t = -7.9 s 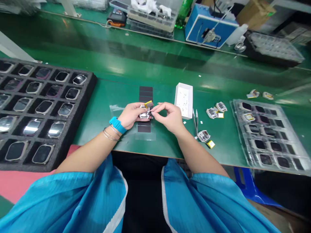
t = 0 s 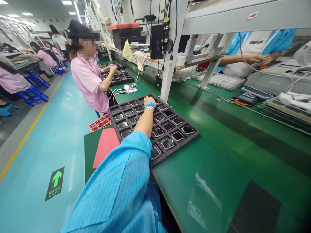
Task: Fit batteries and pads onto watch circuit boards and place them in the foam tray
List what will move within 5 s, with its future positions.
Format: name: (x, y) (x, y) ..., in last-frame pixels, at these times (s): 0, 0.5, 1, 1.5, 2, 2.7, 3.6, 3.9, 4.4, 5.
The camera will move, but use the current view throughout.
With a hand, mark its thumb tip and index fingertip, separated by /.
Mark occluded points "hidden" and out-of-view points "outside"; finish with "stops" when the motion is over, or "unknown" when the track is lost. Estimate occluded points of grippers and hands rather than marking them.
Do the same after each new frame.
watch circuit board with battery: hidden hidden hidden outside outside outside outside outside (257, 225) (253, 216)

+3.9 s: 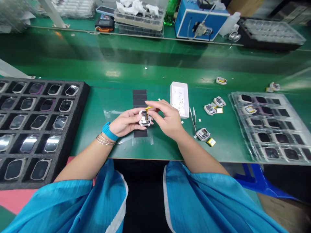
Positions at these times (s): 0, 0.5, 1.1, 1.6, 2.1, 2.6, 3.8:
watch circuit board with battery: (145, 118) (137, 114) (135, 111) (136, 112) (140, 118) (139, 118) (142, 112)
left hand: (143, 116)/(149, 110) (140, 111)/(142, 110) (137, 108)/(139, 105) (137, 109)/(139, 107) (145, 115)/(147, 113) (144, 115)/(145, 114) (142, 112)/(146, 106)
right hand: (148, 111)/(145, 105) (147, 109)/(145, 106) (146, 118)/(145, 119) (148, 117)/(148, 119) (142, 119)/(148, 116) (143, 119)/(145, 121) (144, 116)/(141, 119)

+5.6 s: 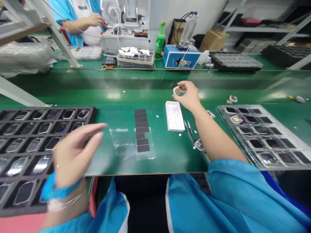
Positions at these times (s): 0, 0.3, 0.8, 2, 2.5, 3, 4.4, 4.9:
watch circuit board with battery: (177, 91) (149, 121) (126, 126) hidden hidden hidden hidden hidden
watch circuit board with battery: (200, 146) (200, 146) (200, 146) (200, 146) (200, 146) (203, 144) (143, 124) (142, 124)
right hand: (173, 97)/(176, 86) (145, 124)/(151, 113) (151, 118)/(152, 118) unknown

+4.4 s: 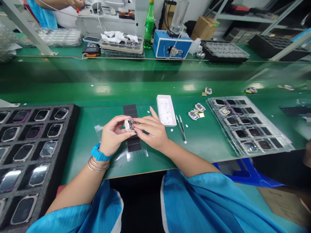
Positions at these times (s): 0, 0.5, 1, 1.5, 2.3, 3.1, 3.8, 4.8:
watch circuit board with battery: (130, 126) (130, 125) (131, 124) (137, 126) (134, 129) (129, 127) (134, 134) (123, 130)
right hand: (136, 127)/(131, 130) (135, 127)/(131, 129) (137, 122)/(129, 125) (162, 113)/(163, 116) (139, 125)/(138, 129) (142, 129)/(139, 121) (137, 125)/(133, 120) (136, 130)/(135, 132)

